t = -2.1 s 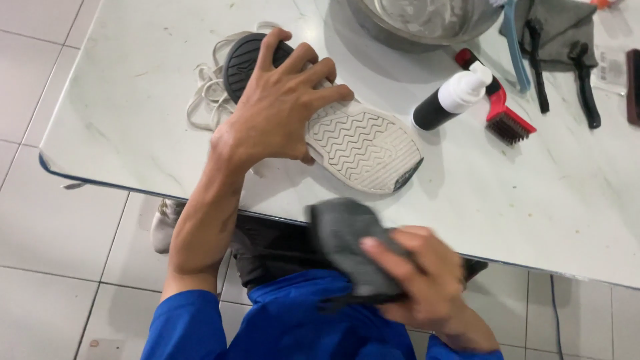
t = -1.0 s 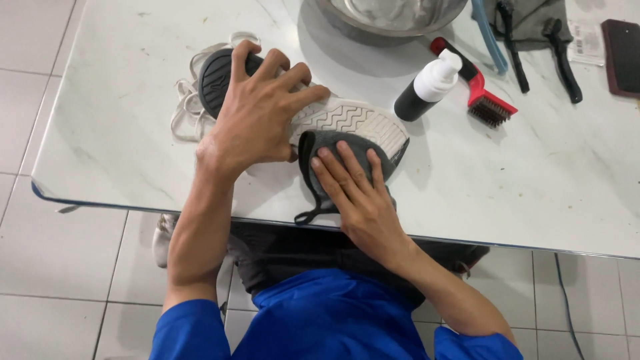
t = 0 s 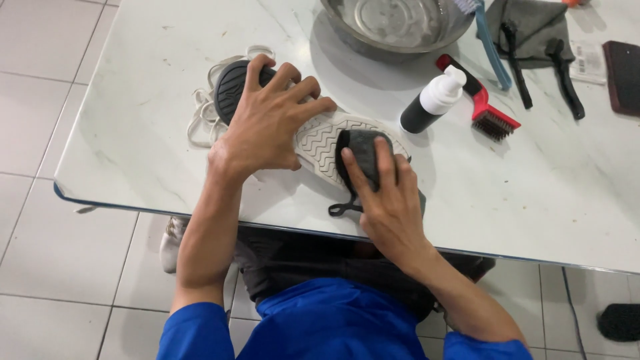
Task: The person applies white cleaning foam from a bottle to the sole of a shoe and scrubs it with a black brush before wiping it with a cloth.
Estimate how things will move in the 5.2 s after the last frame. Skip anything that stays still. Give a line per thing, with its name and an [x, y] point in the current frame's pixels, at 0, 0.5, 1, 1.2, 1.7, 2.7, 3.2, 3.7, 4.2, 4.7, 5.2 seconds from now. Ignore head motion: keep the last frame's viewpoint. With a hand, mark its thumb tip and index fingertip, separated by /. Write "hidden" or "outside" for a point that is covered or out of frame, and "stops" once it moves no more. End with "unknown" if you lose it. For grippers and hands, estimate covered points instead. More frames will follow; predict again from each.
white sneaker with black heel tread: [311, 133] [308, 130] [312, 130] [314, 132] [309, 134] [309, 134] [310, 134] [321, 141] [325, 142] [327, 144] [318, 148]
gray cloth with black trim and loop: [372, 168] [376, 161] [395, 157] [423, 183] [411, 148] [409, 173] [452, 207] stops
black and white foam pump bottle: [432, 102] [432, 102] [432, 102] [432, 102] [432, 102] [432, 102] [432, 102] [442, 95] [437, 142] [382, 143] [360, 141]
left hand: [298, 157]/[332, 108] [298, 155]/[331, 107] [301, 162]/[333, 106] [300, 162]/[332, 107] [298, 161]/[331, 109] [296, 152]/[329, 108] [293, 156]/[327, 104] [266, 155]/[267, 78] [304, 180]/[241, 117] [303, 182]/[237, 115] [304, 186]/[239, 108]
right hand: [387, 189]/[361, 151] [397, 168]/[369, 134] [413, 178]/[400, 130] [429, 203]/[423, 166] [410, 140]/[401, 118] [419, 170]/[409, 134] [483, 175]/[486, 139] [422, 111]/[466, 73] [419, 150]/[430, 114] [384, 157]/[355, 140] [373, 159]/[324, 149]

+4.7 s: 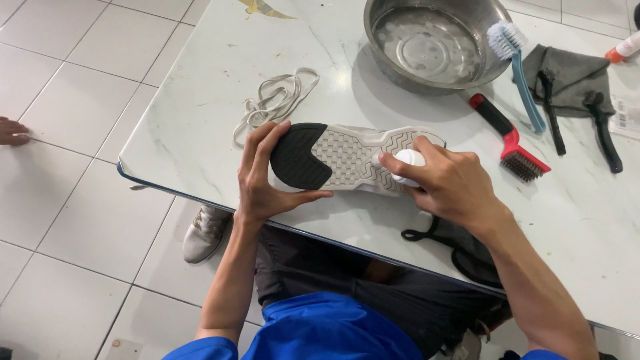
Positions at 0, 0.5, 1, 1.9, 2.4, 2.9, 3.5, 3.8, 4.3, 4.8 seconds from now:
white sneaker with black heel tread: [358, 158] [349, 160] [352, 161] [360, 154] [354, 161] [335, 178] stops
black and white foam pump bottle: [409, 168] [388, 163] [399, 152] [459, 111] stops
slim black brush: [551, 113] [551, 113] [551, 113] [553, 115] [554, 116] [498, 137] [397, 176] [415, 161] [398, 178] [419, 159]
left hand: [331, 190]/[284, 122] [331, 194]/[287, 117] [329, 196]/[288, 121] [323, 184]/[275, 117] [324, 188]/[273, 112] [292, 195]/[271, 123] [290, 204]/[273, 127] [291, 196]/[275, 125] stops
right hand: [409, 179]/[383, 159] [398, 179]/[355, 162] [407, 159]/[370, 122] [537, 82]/[540, 80] [548, 125]/[555, 116] unknown

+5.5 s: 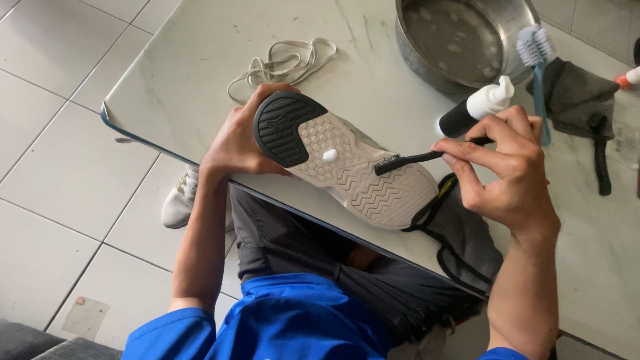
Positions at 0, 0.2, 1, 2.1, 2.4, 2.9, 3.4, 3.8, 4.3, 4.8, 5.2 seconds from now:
slim black brush: [434, 155] [435, 155] [435, 155] [387, 182] [397, 171] [390, 170] [398, 154] [382, 127] [381, 148] [371, 154] [352, 164]
right hand: [451, 148]/[433, 145] [451, 148]/[434, 145] [452, 147]/[434, 145] [408, 174]/[393, 172] [416, 164]/[401, 162] [408, 165]/[392, 162] [413, 151]/[397, 152] [400, 126]/[389, 122] [396, 142]/[382, 142] [388, 139]/[374, 142] [371, 153]/[362, 151]

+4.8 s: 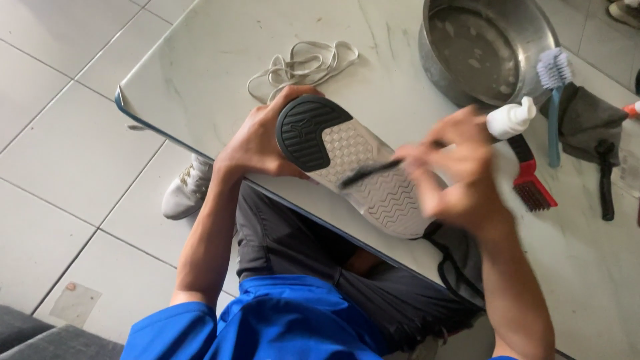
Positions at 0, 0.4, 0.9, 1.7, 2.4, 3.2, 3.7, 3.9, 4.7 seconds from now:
slim black brush: [395, 163] [375, 171] [407, 141] [431, 176] [416, 176] [387, 185] [411, 169] [391, 182] [391, 150]
right hand: [414, 150]/[400, 152] [395, 163]/[386, 159] [419, 142]/[407, 143] [452, 172]/[441, 170] [433, 169]/[422, 168] [408, 182]/[399, 179] [421, 165]/[413, 167] [410, 171]/[404, 174] [380, 156]/[398, 139]

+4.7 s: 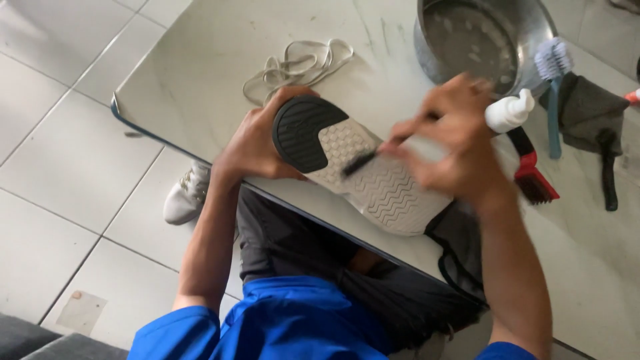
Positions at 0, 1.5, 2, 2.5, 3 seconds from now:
slim black brush: [388, 147] [415, 119] [375, 176] [427, 170] [457, 153]
right hand: [377, 153]/[394, 136] [388, 135]/[411, 127] [366, 175]/[389, 165] [406, 174]/[433, 169] [434, 158]/[454, 159]

